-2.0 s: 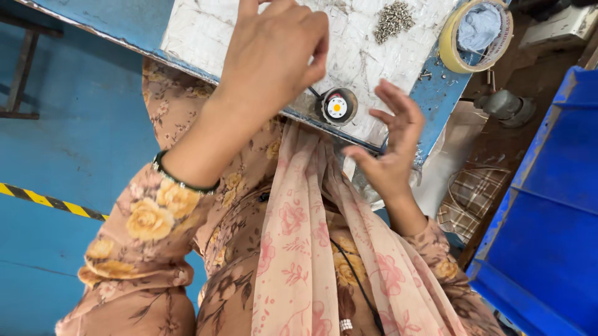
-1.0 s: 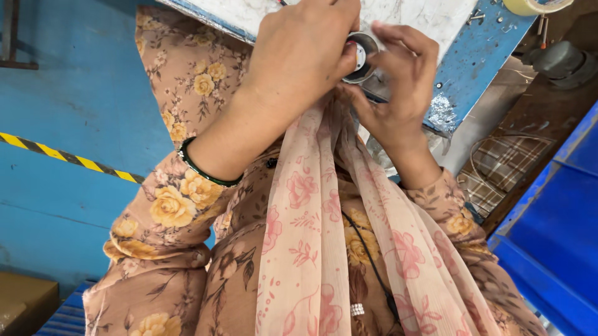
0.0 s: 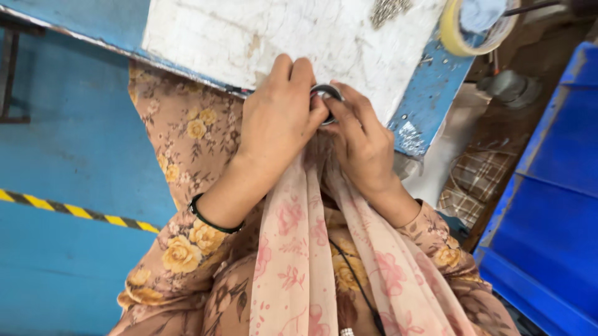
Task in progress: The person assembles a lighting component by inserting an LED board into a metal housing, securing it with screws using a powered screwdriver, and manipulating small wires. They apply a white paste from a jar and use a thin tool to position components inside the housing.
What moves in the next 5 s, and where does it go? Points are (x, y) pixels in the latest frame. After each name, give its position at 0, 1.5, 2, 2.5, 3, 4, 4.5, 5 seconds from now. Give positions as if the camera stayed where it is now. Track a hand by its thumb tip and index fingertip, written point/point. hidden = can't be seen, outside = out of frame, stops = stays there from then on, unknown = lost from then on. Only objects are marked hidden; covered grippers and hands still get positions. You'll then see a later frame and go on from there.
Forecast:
round metal LED housing: (325, 103) (318, 102) (318, 103) (316, 100) (321, 105) (316, 113) (318, 108) (317, 107)
left hand: (320, 99)/(304, 81) (318, 92)/(303, 80) (318, 92)/(305, 80) (317, 88)/(303, 79) (312, 96)/(303, 86) (291, 129)/(306, 113) (292, 119)/(313, 108) (288, 122)/(307, 107)
right hand: (340, 119)/(331, 96) (313, 122)/(335, 107) (306, 121)/(335, 107) (307, 117)/(328, 102) (319, 131)/(331, 100) (323, 131)/(325, 105) stops

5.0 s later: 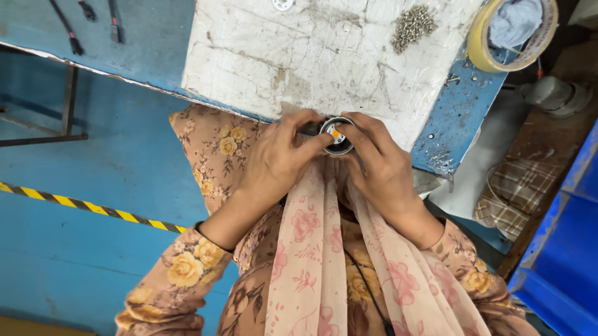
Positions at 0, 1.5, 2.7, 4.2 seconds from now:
round metal LED housing: (337, 135) (337, 143) (341, 134) (349, 115)
left hand: (310, 148)/(328, 135) (324, 152)/(328, 120) (326, 145)/(328, 119) (343, 132)/(341, 105)
right hand: (346, 151)/(343, 124) (324, 163)/(337, 142) (334, 152)/(347, 137) (352, 103)/(352, 97)

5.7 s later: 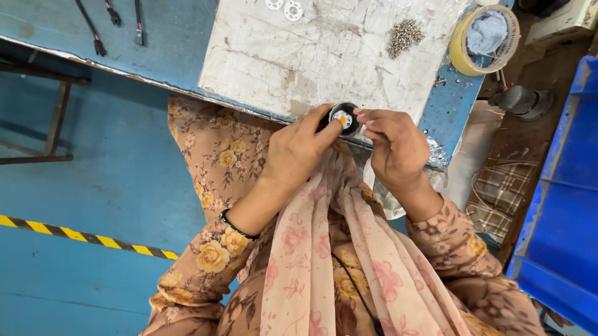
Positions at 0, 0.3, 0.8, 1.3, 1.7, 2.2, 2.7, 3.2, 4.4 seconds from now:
round metal LED housing: (344, 119) (342, 119) (337, 118) (340, 119) (339, 119) (337, 127) (333, 131) (332, 130) (333, 134)
thin black screwdriver bit: hidden (368, 101) (363, 95) (358, 88) (357, 87) (357, 100) (353, 100) stops
left hand: (326, 134)/(336, 121) (330, 133)/(334, 127) (327, 137)/(338, 126) (324, 138)/(337, 127) (324, 138)/(336, 124) (324, 136)/(319, 123) (318, 141)/(317, 136) (319, 141)/(317, 136) (320, 147)/(325, 135)
right hand: (370, 120)/(371, 122) (369, 96)/(367, 96) (354, 120)/(346, 120) (365, 74)/(365, 75) (361, 73)/(363, 73) (363, 90)/(362, 89) (358, 93)/(355, 89) (355, 93)/(353, 87) (354, 94)/(350, 91)

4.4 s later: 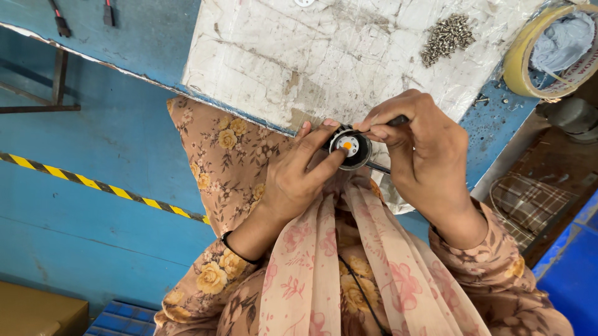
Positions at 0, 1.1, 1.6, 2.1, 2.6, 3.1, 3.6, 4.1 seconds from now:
thin black screwdriver bit: (378, 125) (425, 86) (370, 95) stops
left hand: (332, 160)/(341, 150) (336, 158)/(343, 147) (336, 157)/(343, 148) (336, 154)/(344, 148) (336, 153)/(348, 142) (342, 156)/(352, 144) stops
right hand: (385, 116)/(380, 116) (451, 80)/(449, 70) (365, 161)/(387, 128) (356, 170)/(359, 137) (439, 58)/(437, 49) (400, 108)/(405, 101) (372, 143)/(355, 135) (395, 176)/(413, 161)

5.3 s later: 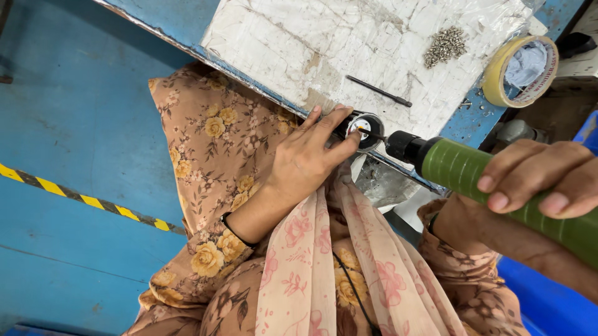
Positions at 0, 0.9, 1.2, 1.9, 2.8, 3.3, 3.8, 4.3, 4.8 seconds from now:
green electric screwdriver: (495, 179) (496, 172) (497, 175) (493, 144) (495, 138) (503, 134) (518, 203) (518, 159) (486, 147)
left hand: (342, 140)/(355, 133) (344, 141)/(354, 133) (344, 140)/(355, 133) (347, 140)/(359, 133) (347, 138)/(359, 130) (350, 138)/(360, 131) (345, 140)/(360, 132) (364, 153)/(349, 105) (357, 140)/(352, 96)
right hand: outside/(557, 210) (575, 211)/(554, 193) (575, 196)/(555, 200) (574, 223)/(548, 145) (588, 236)/(542, 142) (596, 145)/(528, 136) outside/(522, 187) outside/(585, 109) outside/(522, 130)

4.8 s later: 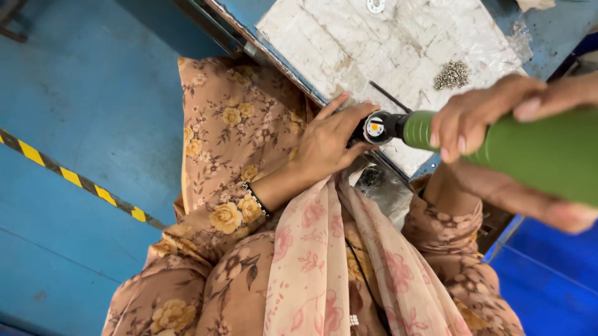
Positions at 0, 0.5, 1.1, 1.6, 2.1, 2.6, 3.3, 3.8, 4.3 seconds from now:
round metal LED housing: (377, 128) (381, 132) (382, 135) (386, 134) (386, 133) (386, 129) (390, 124) (376, 130) (375, 142)
green electric screwdriver: (495, 140) (512, 143) (522, 177) (518, 180) (513, 171) (507, 156) (495, 168) (552, 202) hidden
left hand: (369, 146)/(374, 106) (376, 151)/(377, 109) (377, 152)/(379, 112) (376, 152)/(379, 111) (376, 150)/(379, 109) (375, 148)/(379, 108) (376, 140)/(382, 98) (374, 162)/(381, 109) (375, 177)/(376, 120)
right hand: outside/(524, 126) outside/(551, 127) outside/(584, 168) outside/(552, 184) outside/(553, 161) (561, 178)/(543, 182) (549, 206)/(536, 187) outside/(592, 227) unknown

